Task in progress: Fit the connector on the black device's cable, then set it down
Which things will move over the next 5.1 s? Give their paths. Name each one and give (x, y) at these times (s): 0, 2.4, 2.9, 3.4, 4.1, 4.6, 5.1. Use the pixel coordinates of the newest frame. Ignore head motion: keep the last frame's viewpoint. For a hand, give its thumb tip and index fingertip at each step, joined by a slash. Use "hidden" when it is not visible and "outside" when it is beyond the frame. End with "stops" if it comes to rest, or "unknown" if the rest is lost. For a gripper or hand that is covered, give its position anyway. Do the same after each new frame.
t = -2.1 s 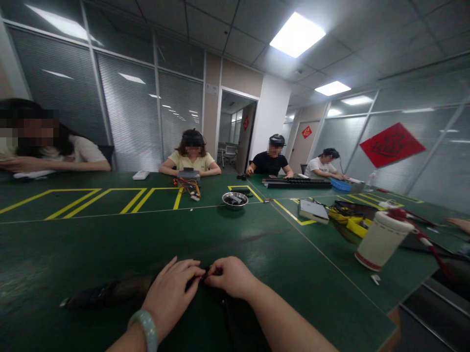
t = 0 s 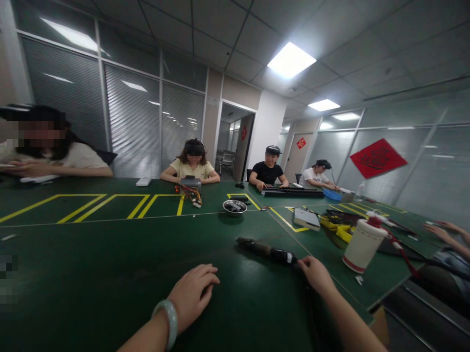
black cylindrical device with cable: (268, 251) hidden (277, 254) (156, 301) (152, 296) stops
left hand: (211, 288)/(219, 285) (214, 288)/(221, 285) (217, 292)/(223, 273) (210, 271)/(214, 263) (210, 273)/(211, 262) (204, 283)/(206, 272) (207, 282)/(208, 275)

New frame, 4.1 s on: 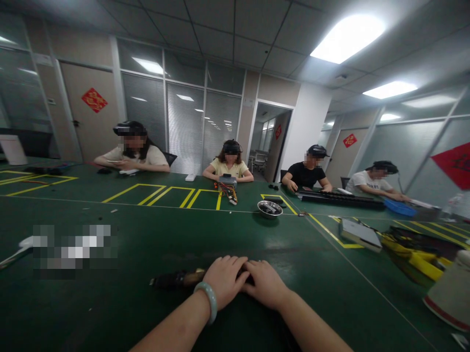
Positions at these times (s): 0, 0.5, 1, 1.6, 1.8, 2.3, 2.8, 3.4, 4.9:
left hand: (249, 272)/(249, 261) (243, 280)/(244, 269) (246, 280)/(246, 273) (241, 285)/(242, 270) (239, 277)/(243, 265) (245, 281)/(247, 275) (246, 280)/(248, 276) stops
right hand: (240, 285)/(241, 271) (261, 299)/(265, 296) (257, 281)/(257, 282) (256, 283)/(257, 284) (255, 286)/(257, 287) (257, 269)/(259, 269) (255, 281)/(254, 280) stops

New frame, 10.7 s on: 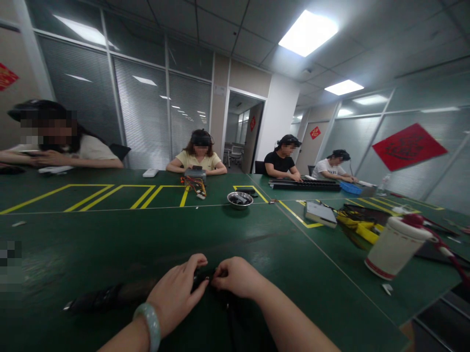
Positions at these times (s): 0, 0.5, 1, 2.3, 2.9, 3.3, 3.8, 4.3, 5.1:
left hand: (203, 280)/(206, 264) (204, 282)/(208, 272) (204, 282)/(209, 274) (204, 282)/(209, 279) (203, 281)/(207, 271) (205, 283)/(211, 276) (204, 282)/(211, 274) (204, 284)/(210, 271) (205, 283)/(209, 282)

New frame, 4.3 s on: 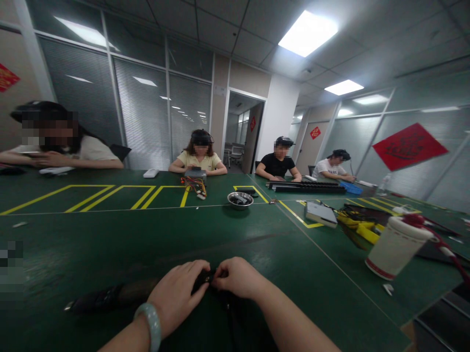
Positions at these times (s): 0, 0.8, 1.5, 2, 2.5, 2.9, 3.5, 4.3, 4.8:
left hand: (205, 284)/(210, 272) (205, 283)/(209, 282) (205, 285)/(212, 279) (204, 283)/(209, 276) stops

